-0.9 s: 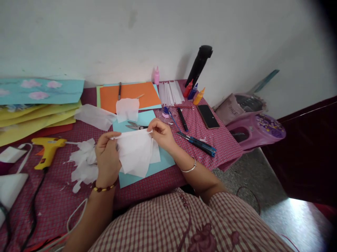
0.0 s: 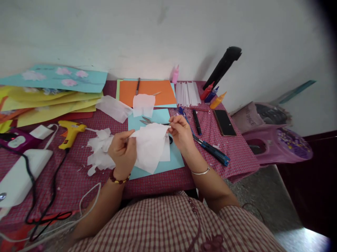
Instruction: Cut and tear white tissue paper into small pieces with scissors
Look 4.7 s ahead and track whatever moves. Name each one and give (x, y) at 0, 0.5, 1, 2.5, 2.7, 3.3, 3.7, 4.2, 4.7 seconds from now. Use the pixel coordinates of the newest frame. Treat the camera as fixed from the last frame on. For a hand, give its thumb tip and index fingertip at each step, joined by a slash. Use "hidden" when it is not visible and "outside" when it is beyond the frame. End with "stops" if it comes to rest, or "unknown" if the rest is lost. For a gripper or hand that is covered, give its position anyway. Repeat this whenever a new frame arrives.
large white tissue sheet: (150, 140) (152, 137) (155, 136) (159, 133) (159, 134) (154, 141) (154, 145) (154, 146) (155, 149)
left hand: (132, 137)/(133, 132) (146, 142)/(151, 141) (152, 143)/(150, 138) (149, 143)/(154, 137) (149, 144)/(156, 139) (153, 144)/(150, 145) (151, 145)/(150, 147) stops
right hand: (171, 125)/(175, 123) (152, 142)/(158, 142) (160, 131)/(163, 136) (151, 142)/(156, 140) (154, 138)/(159, 139) (154, 143)/(156, 142) stops

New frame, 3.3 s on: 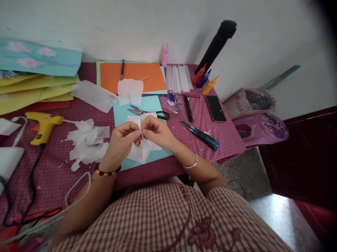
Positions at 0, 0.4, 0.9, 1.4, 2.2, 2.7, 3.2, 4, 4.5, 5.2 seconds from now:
large white tissue sheet: (142, 130) (142, 134) (142, 135) (143, 138) (143, 139) (143, 137) (145, 139) (146, 140) (146, 140) (136, 144)
left hand: (141, 133)/(138, 135) (139, 134)/(138, 136) (139, 135)/(138, 138) (140, 135)/(139, 138) (139, 138)/(141, 138) (140, 134)/(142, 138) (142, 132)/(144, 139) (140, 131)/(139, 124) (140, 129)/(137, 131) (108, 108)/(128, 122)
right hand: (141, 132)/(144, 131) (143, 133)/(144, 132) (142, 133)/(144, 133) (143, 133)/(144, 133) (142, 134)/(144, 132) (143, 133)/(145, 132) (144, 131)/(145, 128) (143, 131)/(145, 131) (139, 132)/(145, 130) (198, 232)/(176, 212)

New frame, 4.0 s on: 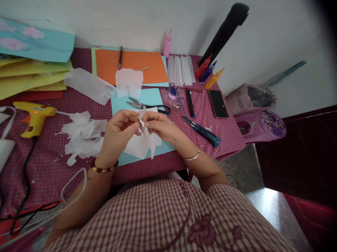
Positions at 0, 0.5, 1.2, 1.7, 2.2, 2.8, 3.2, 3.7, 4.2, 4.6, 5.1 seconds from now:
large white tissue sheet: (146, 135) (146, 135) (135, 139) (127, 111) (115, 136) (146, 144) (145, 141) (142, 149) (141, 150) (144, 132) (140, 137)
left hand: (140, 125)/(139, 117) (140, 123)/(136, 125) (104, 99)/(127, 115) (110, 108)/(109, 105) (104, 107)/(102, 113) (132, 119)/(132, 127) (136, 125)/(134, 126) (134, 122)/(136, 128) (137, 125)/(139, 127) (132, 124)/(129, 128) (126, 119)/(119, 117)
right hand: (143, 126)/(145, 125) (139, 127)/(145, 124) (210, 242)/(182, 216) unknown

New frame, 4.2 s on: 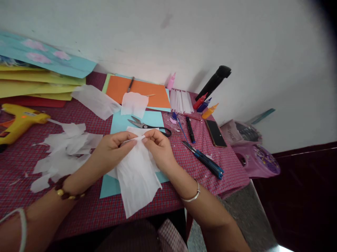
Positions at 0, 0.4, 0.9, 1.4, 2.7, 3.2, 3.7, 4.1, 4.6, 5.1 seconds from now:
large white tissue sheet: (137, 175) (144, 152) (138, 158) (132, 169) stops
left hand: (138, 143)/(138, 146) (132, 142)/(127, 146) (127, 134)/(121, 132) (136, 146)/(135, 147) (136, 145)/(133, 147) (133, 146)/(131, 148) (132, 148)/(134, 148) (135, 150)/(133, 153) (135, 149)/(135, 150) (133, 150)/(133, 151)
right hand: (141, 139)/(143, 140) (157, 129)/(160, 129) (158, 129)/(160, 129) (138, 143)/(139, 142) (138, 148)/(140, 147) (141, 142)/(141, 141) (138, 146)/(141, 146) (138, 148)/(140, 146) (140, 151)/(142, 149) (136, 151)/(139, 148)

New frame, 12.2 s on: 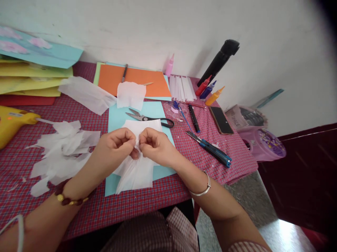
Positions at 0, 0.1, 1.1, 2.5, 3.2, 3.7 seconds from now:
large white tissue sheet: (136, 168) (136, 168) (137, 168) (133, 125) (138, 148) (145, 148)
right hand: (141, 147)/(143, 145) (141, 147)/(143, 144) (142, 148)/(142, 143) (165, 115)/(165, 114) (146, 136)/(143, 134) (143, 131)/(157, 140)

